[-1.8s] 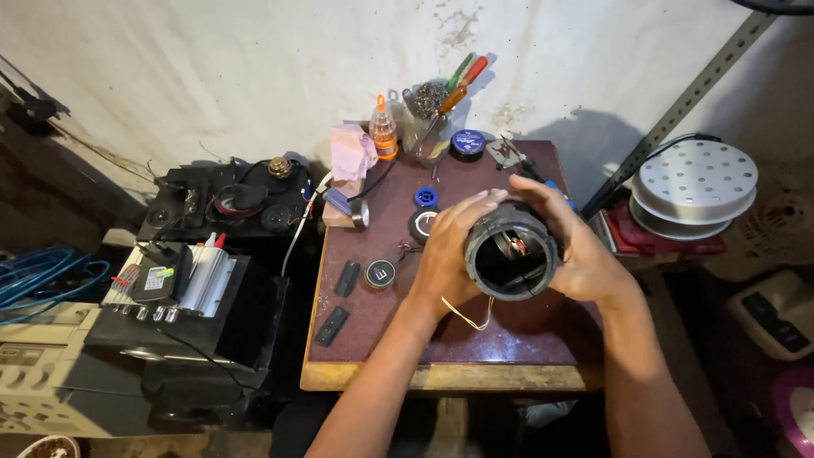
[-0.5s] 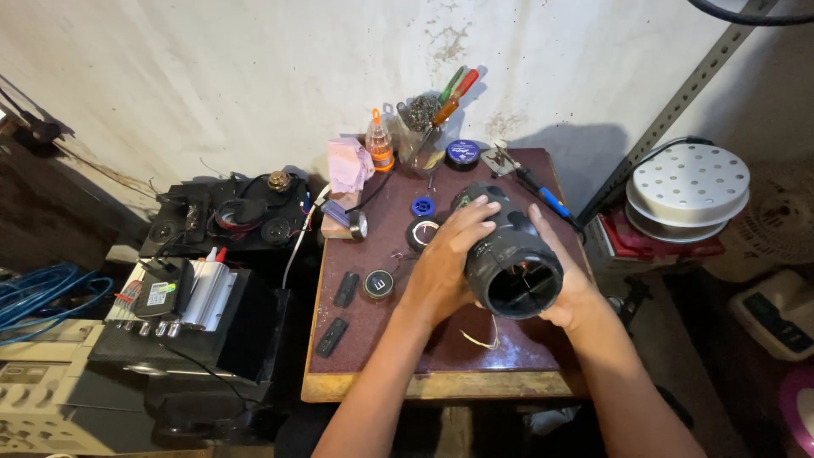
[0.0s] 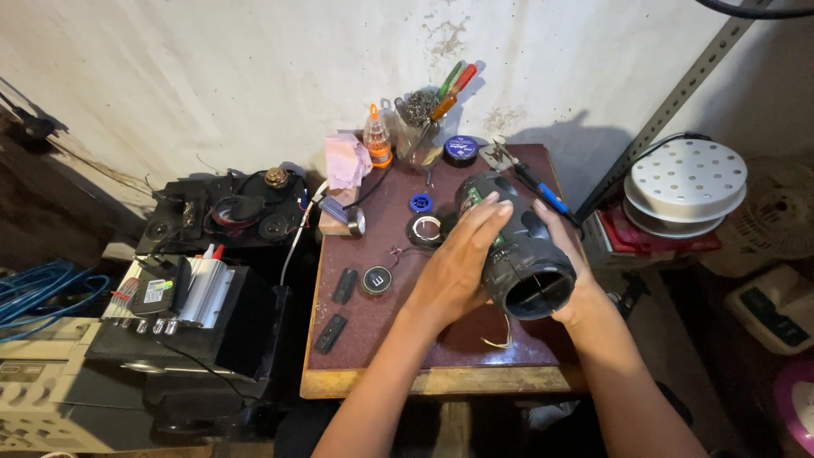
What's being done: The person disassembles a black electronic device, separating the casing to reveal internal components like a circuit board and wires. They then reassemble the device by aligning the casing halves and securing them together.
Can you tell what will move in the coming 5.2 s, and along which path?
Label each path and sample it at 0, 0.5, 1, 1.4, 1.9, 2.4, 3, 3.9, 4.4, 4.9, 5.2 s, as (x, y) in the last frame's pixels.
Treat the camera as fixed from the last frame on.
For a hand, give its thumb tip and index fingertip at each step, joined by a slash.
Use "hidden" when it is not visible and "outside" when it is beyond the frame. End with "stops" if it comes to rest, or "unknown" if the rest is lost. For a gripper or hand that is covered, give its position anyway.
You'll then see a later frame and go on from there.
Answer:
black casing half with two speaker drivers: (527, 239) (513, 237) (473, 243) (475, 245) (471, 245) (470, 243) (512, 228) (476, 241) (470, 242) stops
black casing half with green circuit board: (493, 252) (480, 244) (443, 248) hidden hidden hidden (468, 236) (441, 236) hidden hidden hidden
left hand: (519, 268)/(507, 208) (444, 273)/(465, 195) (499, 230)/(477, 252) (502, 232)/(482, 240) (504, 240)/(478, 227) (502, 240)/(473, 221) (429, 211)/(444, 218) (494, 237)/(449, 222) (482, 237)/(461, 235) stops
right hand: (531, 207)/(502, 218) (522, 204)/(497, 233) (478, 223)/(468, 214) (478, 231)/(479, 201) (480, 237)/(477, 199) (484, 235)/(481, 198) (518, 213)/(473, 208) (487, 224)/(475, 203) (467, 275)/(476, 208) (462, 274)/(473, 215) (486, 233)/(477, 200)

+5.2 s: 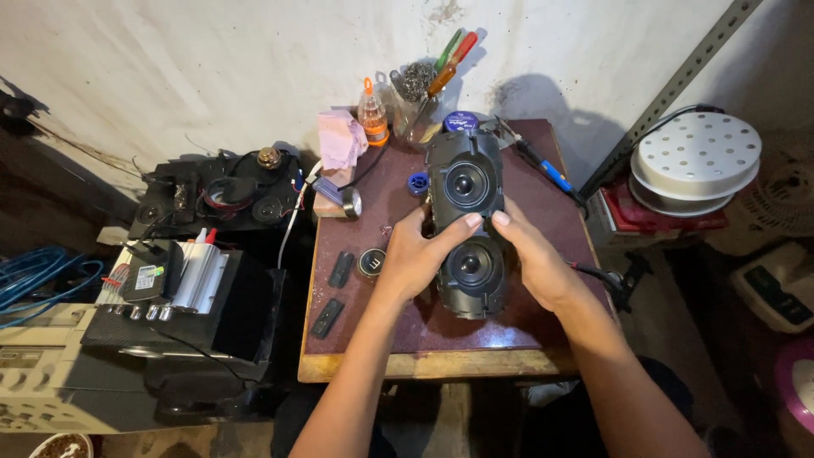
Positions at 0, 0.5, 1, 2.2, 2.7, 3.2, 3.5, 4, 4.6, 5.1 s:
black casing half with two speaker drivers: (469, 223) (492, 215) (495, 214) (505, 213) (525, 208) (555, 199) (552, 198) (544, 204) (540, 213) (532, 241)
black casing half with green circuit board: hidden (457, 227) (458, 222) (469, 220) (470, 219) (462, 219) (453, 212) (433, 204) (435, 212) (441, 222)
left hand: (485, 219)/(465, 214) (443, 194)/(448, 208) (466, 179)/(468, 202) (462, 199)/(449, 205) (457, 197)/(448, 204) (437, 188)/(435, 196) (426, 184)/(427, 191) (407, 177)/(407, 182) (418, 181)/(417, 186) (440, 184)/(428, 193)
right hand: (487, 214)/(478, 179) (489, 211)/(479, 194) (496, 204)/(481, 202) (481, 209)/(492, 200) (514, 205)/(511, 206) (555, 187)/(543, 191) (560, 183)/(538, 177) (563, 181)/(523, 176) (554, 183)/(529, 186) (547, 206)/(537, 214)

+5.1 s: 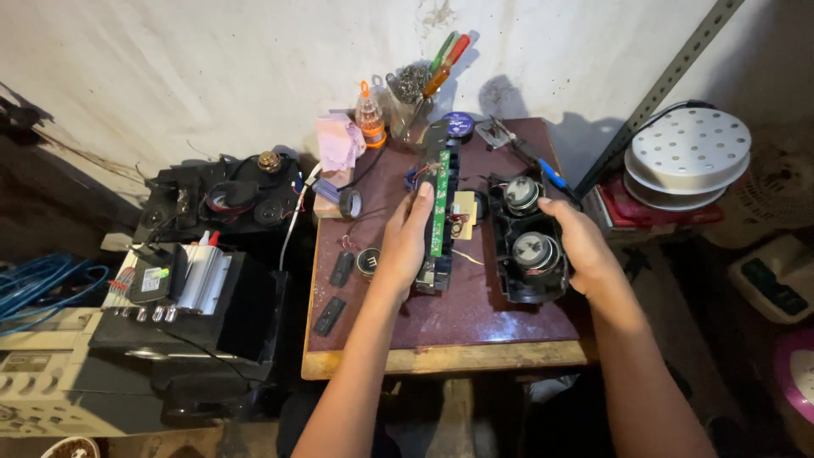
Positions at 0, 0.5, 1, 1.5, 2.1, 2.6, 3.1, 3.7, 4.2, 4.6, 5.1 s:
left hand: (436, 182)/(426, 192) (427, 172)/(418, 189) (418, 182)/(416, 198) (428, 185)/(420, 197) (427, 190)/(420, 194) (432, 198)/(433, 196) (425, 193)/(429, 189) stops
right hand: (542, 202)/(533, 210) (530, 208)/(532, 213) (560, 199)/(564, 224) (483, 188)/(479, 179) (483, 188)/(487, 178) (472, 184)/(468, 179) (470, 187)/(467, 185) (470, 189)/(468, 187) (469, 190)/(464, 182) (488, 166)/(484, 162) (472, 271)/(483, 258)

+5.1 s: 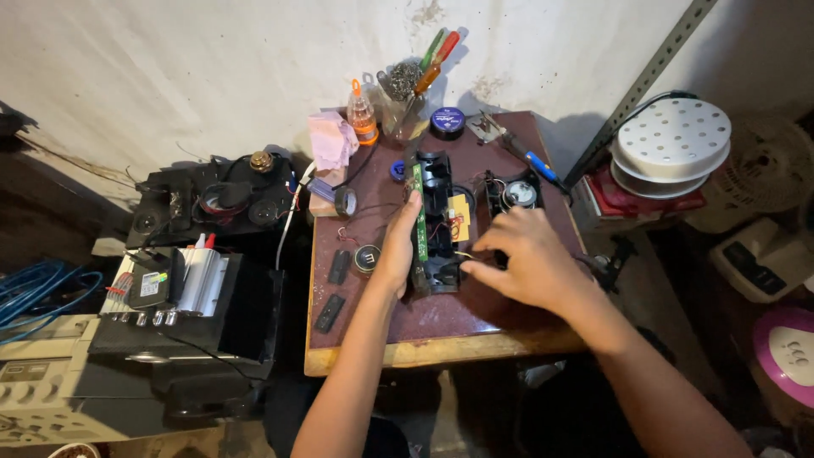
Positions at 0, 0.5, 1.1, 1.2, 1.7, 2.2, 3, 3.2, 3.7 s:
right hand: (471, 266)/(481, 253) (526, 226)/(522, 215) (514, 214)/(518, 180) (513, 214)/(518, 180) (516, 215)/(517, 181) (522, 212)/(528, 177) (518, 210)/(532, 179) (514, 204)/(538, 188) (505, 205)/(535, 183)

